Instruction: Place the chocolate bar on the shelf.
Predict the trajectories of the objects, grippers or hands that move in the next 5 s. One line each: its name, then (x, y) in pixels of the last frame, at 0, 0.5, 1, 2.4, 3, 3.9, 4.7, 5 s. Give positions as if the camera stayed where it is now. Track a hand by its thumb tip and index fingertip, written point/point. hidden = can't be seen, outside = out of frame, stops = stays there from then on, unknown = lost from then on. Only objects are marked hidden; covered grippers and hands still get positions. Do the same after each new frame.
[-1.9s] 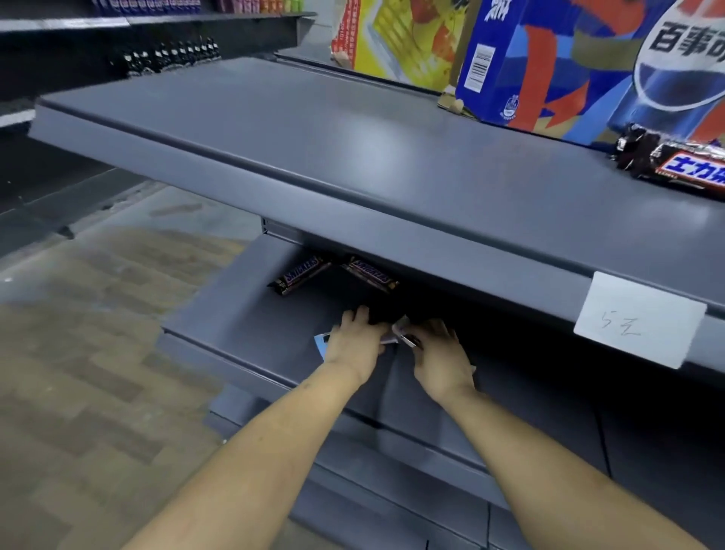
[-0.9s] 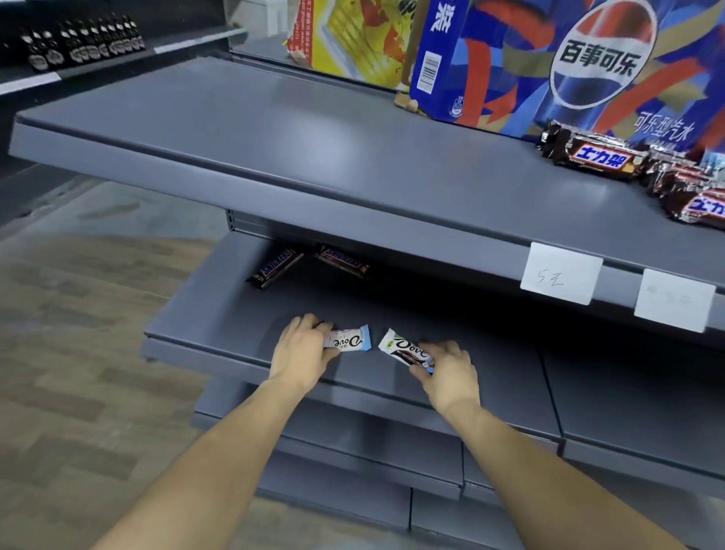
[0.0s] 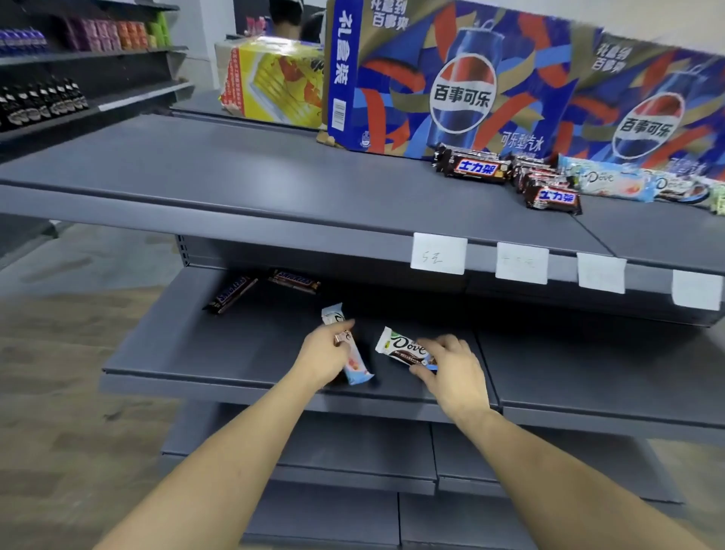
light blue and pink Dove bar: (348, 345) (427, 384) (622, 473) outside (691, 182) (665, 184) (675, 184) (694, 182)
white and brown Dove bar: (408, 350) (495, 387) (668, 443) outside outside (724, 190) (720, 186) outside
left hand: (339, 344)/(351, 318) (423, 388)/(406, 350) (590, 452)/(560, 412) (724, 234)/(716, 199) (651, 191)/(643, 165) (619, 187)/(620, 172) (641, 187)/(642, 162) (661, 193)/(663, 167)
right hand: (413, 364)/(420, 338) (495, 396)/(502, 369) (646, 445)/(650, 409) outside outside (715, 203)/(714, 179) (703, 202)/outside outside

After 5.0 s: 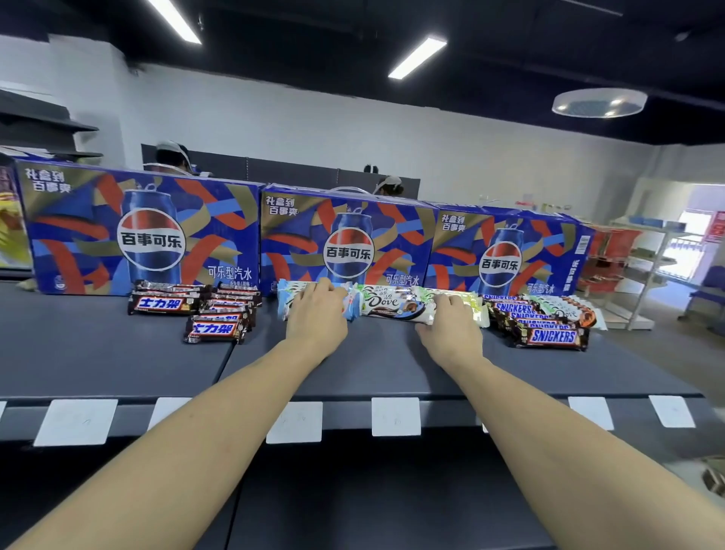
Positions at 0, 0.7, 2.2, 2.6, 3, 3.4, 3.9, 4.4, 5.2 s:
light blue and pink Dove bar: (340, 304) (318, 304) stops
brown Snickers bar: (29, 441) (29, 441) (29, 441) (29, 441) (18, 439) (16, 463) outside outside outside
left hand: (337, 312)/(341, 289) (247, 406)/(256, 393) outside outside outside outside outside outside outside
right hand: (420, 322)/(436, 301) (325, 393)/(331, 387) outside outside/(5, 458) outside/(28, 430) outside/(22, 462) outside outside outside

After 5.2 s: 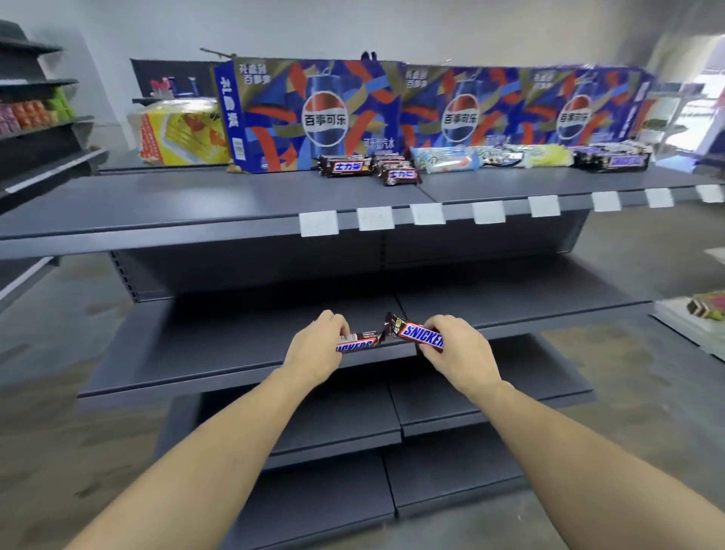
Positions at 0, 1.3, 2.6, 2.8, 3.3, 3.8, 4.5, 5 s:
brown Snickers bar: (352, 342) (452, 330) (645, 196) (634, 175) (623, 160) (634, 143) (636, 147) (668, 151)
brown Snickers bar: (418, 333) (514, 324) outside outside (678, 165) (655, 160) (663, 158) (674, 152)
left hand: (337, 349)/(345, 336) (453, 336)/(453, 320) (637, 201)/(637, 181) (626, 180)/(625, 161) (611, 171)/(615, 153) (628, 153)/(625, 137) (634, 152)/(630, 136) (662, 162)/(664, 127)
right hand: (421, 344)/(423, 330) (515, 336)/(520, 319) (724, 219)/outside (713, 190)/(715, 175) (663, 172)/(656, 159) (641, 168)/(637, 158) (647, 158)/(644, 144) (674, 156)/(665, 149)

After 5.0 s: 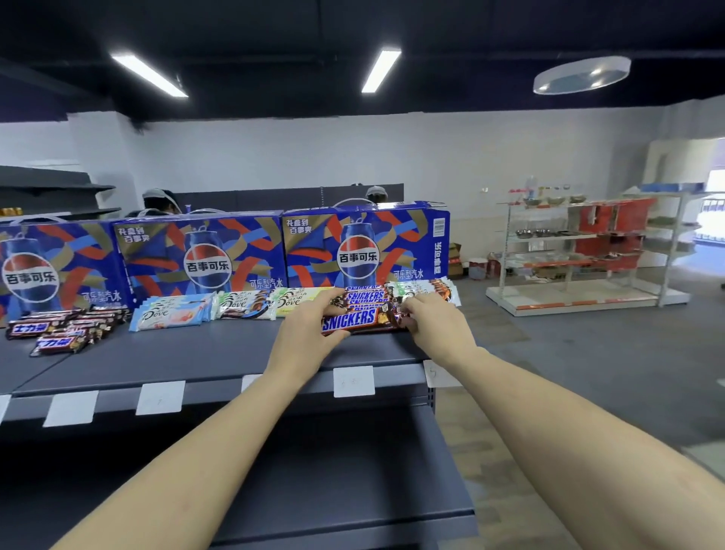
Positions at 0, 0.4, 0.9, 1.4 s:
brown Snickers bar: (349, 320) (362, 332) (377, 326) (375, 326)
left hand: (348, 332)/(341, 290) (355, 343)/(355, 317) (373, 330)/(377, 313) (358, 327)/(353, 311)
right hand: (406, 315)/(403, 304) (427, 318)/(418, 309) (421, 313)/(420, 310) (426, 313)/(426, 312)

